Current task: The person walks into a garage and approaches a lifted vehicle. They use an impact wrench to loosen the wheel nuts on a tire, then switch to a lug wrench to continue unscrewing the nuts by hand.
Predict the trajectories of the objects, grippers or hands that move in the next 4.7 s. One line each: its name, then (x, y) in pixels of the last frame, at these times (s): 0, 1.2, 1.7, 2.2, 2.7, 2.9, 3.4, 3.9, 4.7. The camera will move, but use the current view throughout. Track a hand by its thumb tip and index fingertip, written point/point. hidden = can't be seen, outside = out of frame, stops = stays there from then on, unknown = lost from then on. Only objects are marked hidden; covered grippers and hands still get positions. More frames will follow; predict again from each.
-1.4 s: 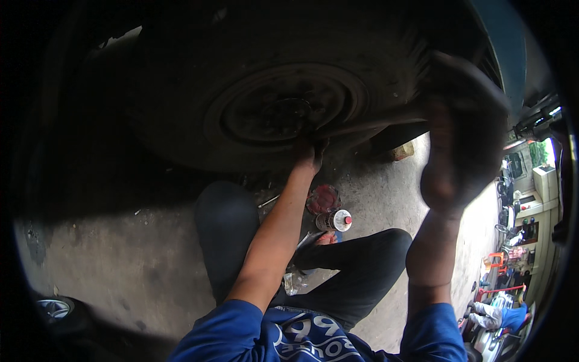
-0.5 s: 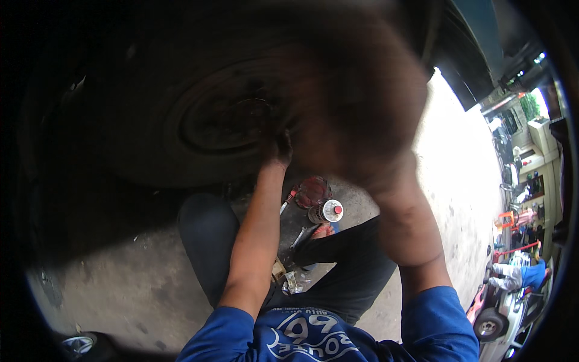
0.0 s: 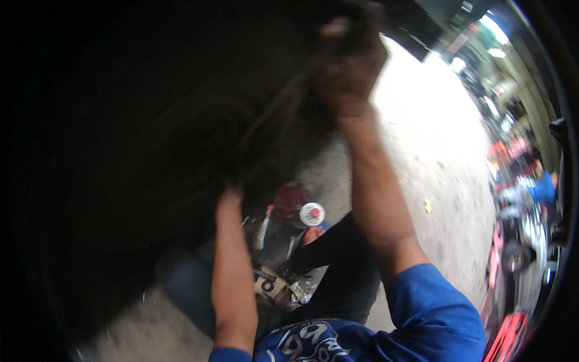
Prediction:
long steel lug wrench: (279, 101) (244, 180) (242, 173) (271, 173) (284, 106) (247, 110) (261, 103) (273, 97) (286, 119)
left hand: (220, 156)/(224, 149) (211, 190)/(202, 190) (210, 202)/(201, 199) (226, 161)/(232, 162) (214, 148)/(219, 143) (208, 148)/(214, 145) (209, 154)/(214, 153) (204, 148)/(208, 148) (211, 154)/(213, 146)
right hand: (334, 30)/(340, 8) (268, 184)/(275, 176) (254, 179)/(258, 168) (301, 172)/(304, 162) (340, 71)/(319, 34) (181, 68)/(148, 32) (63, 273)/(56, 261) outside (363, 65)/(365, 59)

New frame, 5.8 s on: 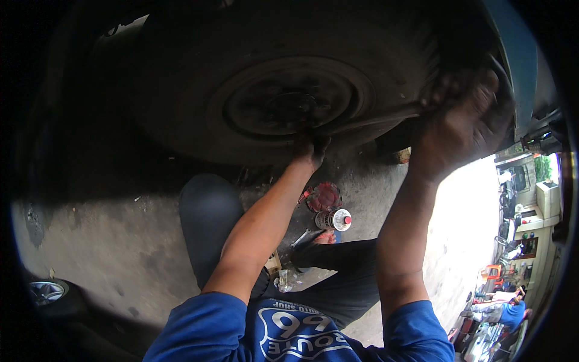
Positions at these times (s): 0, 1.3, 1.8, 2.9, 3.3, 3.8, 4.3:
long steel lug wrench: (375, 119) (333, 160) (392, 138) (346, 153) (388, 145) (328, 143) (247, 145)
left hand: (308, 118)/(315, 117) (315, 128)/(305, 117) (304, 119)/(314, 117) (312, 129)/(305, 116) (310, 121)/(314, 118) (304, 121)/(310, 117) (303, 122)/(308, 121)
right hand: (481, 76)/(483, 62) (367, 179)/(363, 178) (493, 139)/(486, 133) (391, 156)/(391, 157) (472, 155)/(466, 149) (209, 135)/(182, 95) (138, 181)/(128, 163)

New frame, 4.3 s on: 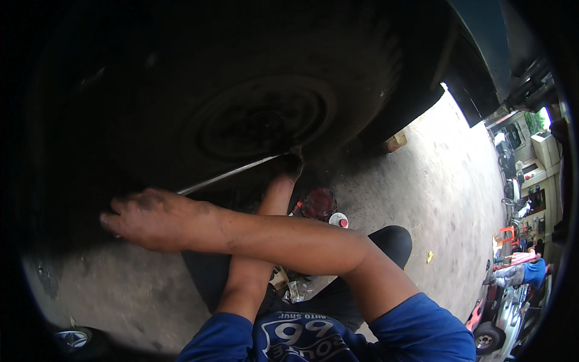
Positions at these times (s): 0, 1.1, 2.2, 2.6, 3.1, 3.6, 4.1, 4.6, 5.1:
long steel lug wrench: (222, 176) (234, 2) (362, 152) (341, 123) (348, 104) (318, 165) (365, 145) (361, 136) (357, 127)
left hand: (277, 138)/(281, 136) (278, 130)/(285, 127) (279, 137)/(283, 132) (278, 133)/(283, 130) (278, 130)/(285, 127) (286, 139)/(282, 134) (282, 135)/(288, 132) (278, 133)/(286, 126) (280, 133)/(285, 125)
right hand: (128, 233)/(115, 219) (240, 42)/(270, 14) (438, 150)/(438, 148) (386, 69)/(413, 37) (400, 43)/(439, 26) (354, 169)/(346, 175) (450, 141)/(450, 140) (215, 134)/(213, 64) (425, 103)/(436, 102)

